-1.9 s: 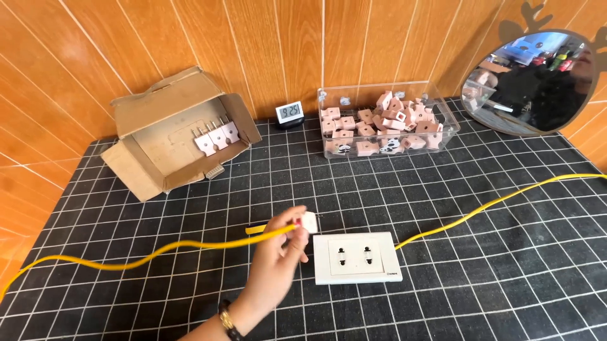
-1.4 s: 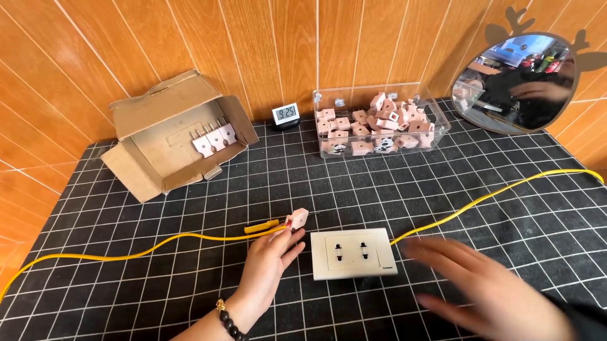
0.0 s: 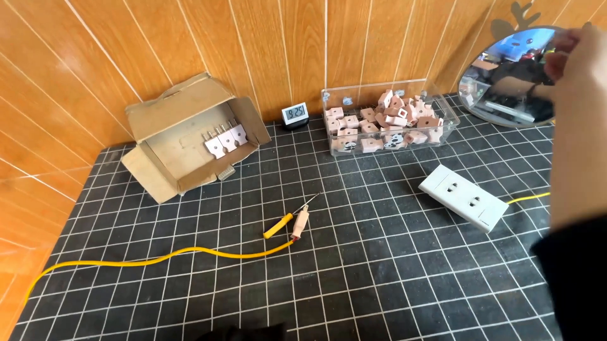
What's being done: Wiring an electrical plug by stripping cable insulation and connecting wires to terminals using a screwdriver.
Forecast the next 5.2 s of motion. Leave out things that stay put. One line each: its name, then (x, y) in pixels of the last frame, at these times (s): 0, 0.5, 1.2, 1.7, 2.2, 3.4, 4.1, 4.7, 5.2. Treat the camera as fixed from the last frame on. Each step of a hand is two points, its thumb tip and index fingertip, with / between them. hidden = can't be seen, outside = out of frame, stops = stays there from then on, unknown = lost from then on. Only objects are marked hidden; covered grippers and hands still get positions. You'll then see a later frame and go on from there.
pink plug body: (301, 223) (301, 223) (356, 216) (360, 214) (360, 219) (355, 220) stops
yellow-handled screwdriver: (287, 218) (287, 218) (287, 218) (299, 196) (320, 191) (310, 201) (307, 203) (308, 208) (307, 203)
yellow cable with stripped end: (152, 261) (152, 261) (187, 270) (189, 253) (197, 254) (190, 255) stops
right hand: (571, 33)/(557, 39) (553, 172)/(536, 184) (360, 210)/(342, 216) (365, 208)/(345, 199) (369, 209)/(344, 202) (362, 216)/(346, 208) stops

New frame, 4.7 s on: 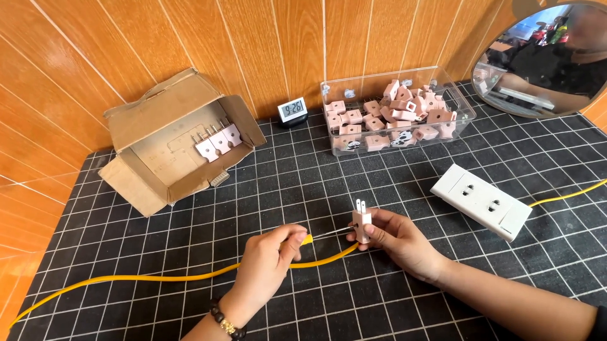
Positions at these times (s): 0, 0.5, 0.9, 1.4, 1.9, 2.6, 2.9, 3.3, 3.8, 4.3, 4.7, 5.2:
pink plug body: (361, 225) (363, 226) (363, 227) (364, 227) (362, 229) (365, 225) (369, 222) (368, 221) (371, 224) (371, 220) (370, 223) (381, 219)
yellow-handled screwdriver: (306, 239) (305, 233) (304, 234) (304, 238) (303, 240) (304, 233) (302, 230) (312, 262) (315, 275) stops
left hand: (303, 238)/(308, 231) (304, 244)/(311, 219) (302, 242)/(312, 222) (298, 232)/(306, 229) (298, 232)/(304, 229) (303, 241)/(311, 228) (297, 234)/(304, 223) (322, 265)/(319, 246) (320, 265)/(320, 258) (323, 264)/(319, 264) (322, 265)/(322, 263) (321, 268)/(322, 267)
right hand: (366, 227)/(352, 219) (366, 229)/(353, 219) (364, 229)/(356, 218) (363, 230)/(355, 222) (363, 232)/(355, 220) (366, 226)/(358, 215) (369, 220)/(361, 215) (371, 218)/(358, 205) (375, 230)/(358, 212) (373, 230)/(358, 205) (369, 235)/(358, 204) (374, 220)/(363, 200)

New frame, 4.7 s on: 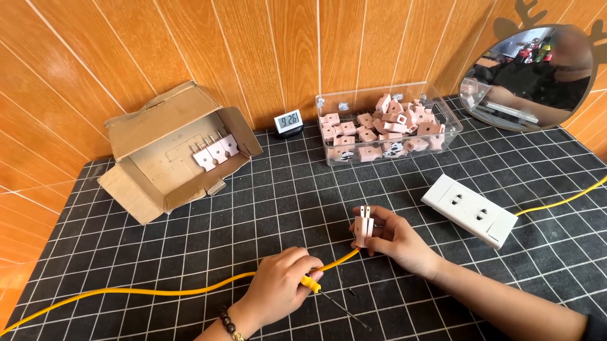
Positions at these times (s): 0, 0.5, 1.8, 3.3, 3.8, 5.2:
pink plug body: (364, 231) (375, 227) (383, 216) hidden hidden (385, 212)
pink plug cover: hidden (353, 227) (320, 259) stops
yellow-handled screwdriver: (312, 284) (313, 287) (317, 290) (319, 291) (314, 290) (311, 246)
metal plug prong: hidden (360, 211) (362, 212) (364, 218) (364, 218) (365, 223)
left hand: (318, 273)/(317, 271) (316, 276)/(318, 275) (324, 277)/(322, 276) (326, 279)/(323, 277) (326, 276)/(323, 273) (301, 252)/(310, 237)
right hand: (363, 243)/(353, 213) (368, 228)/(357, 208) (376, 210)/(366, 208) (367, 222)/(357, 223) (363, 229)/(358, 221) (369, 226)/(363, 227)

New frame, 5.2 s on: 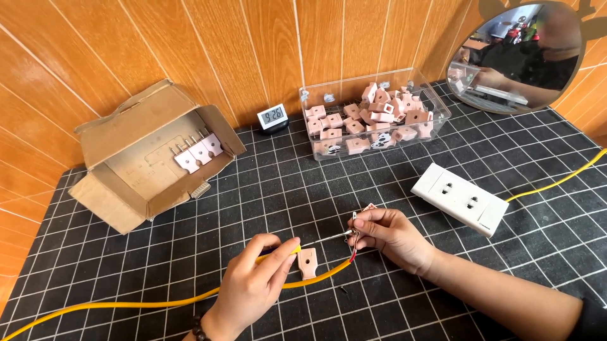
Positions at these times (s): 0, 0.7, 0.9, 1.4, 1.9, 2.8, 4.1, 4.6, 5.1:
pink plug body: (371, 208) (371, 208) (371, 208) (371, 208) (371, 208) (371, 208) (341, 284) (342, 288) (357, 238)
yellow-handled screwdriver: (297, 249) (296, 252) (298, 249) (294, 251) (308, 287) (323, 317) (307, 317) (309, 316) (300, 249)
yellow cable with stripped end: (173, 303) (174, 303) (171, 302) (172, 304) (169, 303) (135, 282) stops
metal plug prong: (354, 221) (355, 223) (356, 219) (354, 224) (360, 222) hidden (327, 275) (332, 278) (344, 228)
left hand: (287, 256)/(295, 241) (288, 255)/(296, 243) (293, 257)/(303, 238) (286, 247)/(296, 241) (303, 290)/(304, 275) (328, 293)/(333, 285) (321, 281)/(326, 276) (315, 278)/(326, 275) (301, 263)/(300, 241)
right hand: (358, 224)/(352, 225) (357, 227)/(351, 229) (357, 224)/(352, 225) (356, 229)/(350, 229) (363, 218)/(356, 225) (338, 292)/(327, 294) (341, 293)/(339, 293) (338, 297)/(336, 292) (348, 244)/(346, 240)

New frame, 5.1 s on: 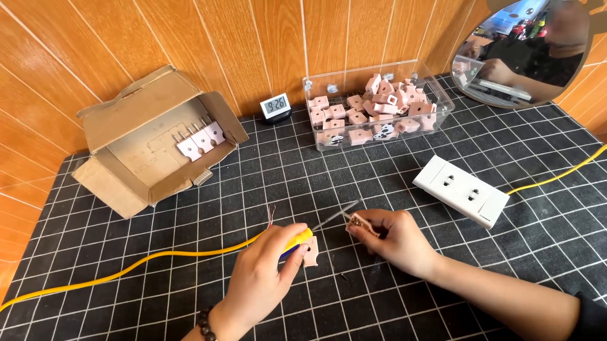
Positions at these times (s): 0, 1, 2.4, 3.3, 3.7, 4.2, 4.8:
pink plug body: (361, 225) (365, 224) (367, 226) (367, 213) (355, 250) (349, 266) (347, 275)
yellow-handled screwdriver: (303, 236) (311, 251) (316, 253) (290, 258) (305, 279) (300, 288) (308, 293)
metal plug prong: (347, 217) (350, 212) (352, 214) (356, 197) (346, 231) (336, 245) hidden
metal plug prong: (357, 222) (357, 222) (357, 222) (357, 222) (331, 270) (324, 270) (327, 274)
left hand: (305, 249)/(303, 228) (316, 262)/(314, 240) (312, 263)/(322, 251) (316, 255)/(319, 248) (334, 278)/(337, 258) (321, 267)/(328, 256) (301, 269)/(324, 264)
right hand: (351, 232)/(348, 229) (357, 230)/(354, 215) (359, 231)/(355, 221) (360, 207)/(352, 217) (352, 247)/(337, 253) (345, 260)/(342, 275) (342, 276)/(342, 286)

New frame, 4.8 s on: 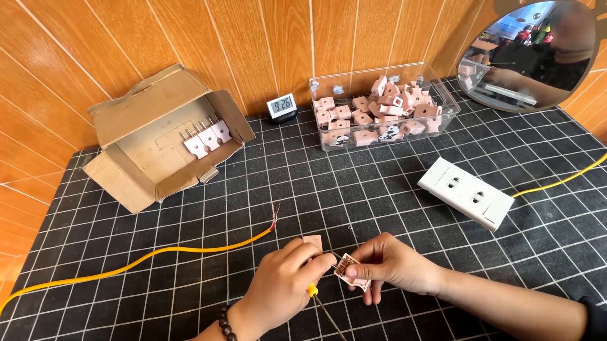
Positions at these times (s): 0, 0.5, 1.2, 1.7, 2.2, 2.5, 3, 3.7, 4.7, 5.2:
pink plug body: (352, 272) (356, 283) (364, 223) (366, 222) (365, 223) (365, 224) (371, 217) (349, 242) (366, 220) (362, 222)
pink plug cover: (313, 242) (313, 242) (313, 242) (313, 242) (313, 242) (313, 242) (313, 242) (339, 252) hidden hidden
yellow-handled screwdriver: (312, 290) (314, 290) (307, 233) (312, 243) (315, 246) (316, 248) (302, 228) (298, 231) stops
left hand: (305, 267)/(328, 261) (323, 270)/(333, 262) (309, 246)/(306, 226) (309, 252)/(313, 237) (310, 252)/(316, 239) (321, 260)/(318, 237) (299, 237)/(299, 227) (339, 275)/(333, 239) (349, 280)/(352, 265) (336, 273)/(334, 279)
right hand: (346, 274)/(346, 284) (348, 285)/(351, 293) (359, 220)/(354, 230) (360, 220)/(355, 230) (360, 227)/(356, 228) (361, 228)/(356, 228) (365, 214)/(361, 226) (357, 242)/(335, 239) (363, 221)/(352, 225) (359, 228)/(348, 227)

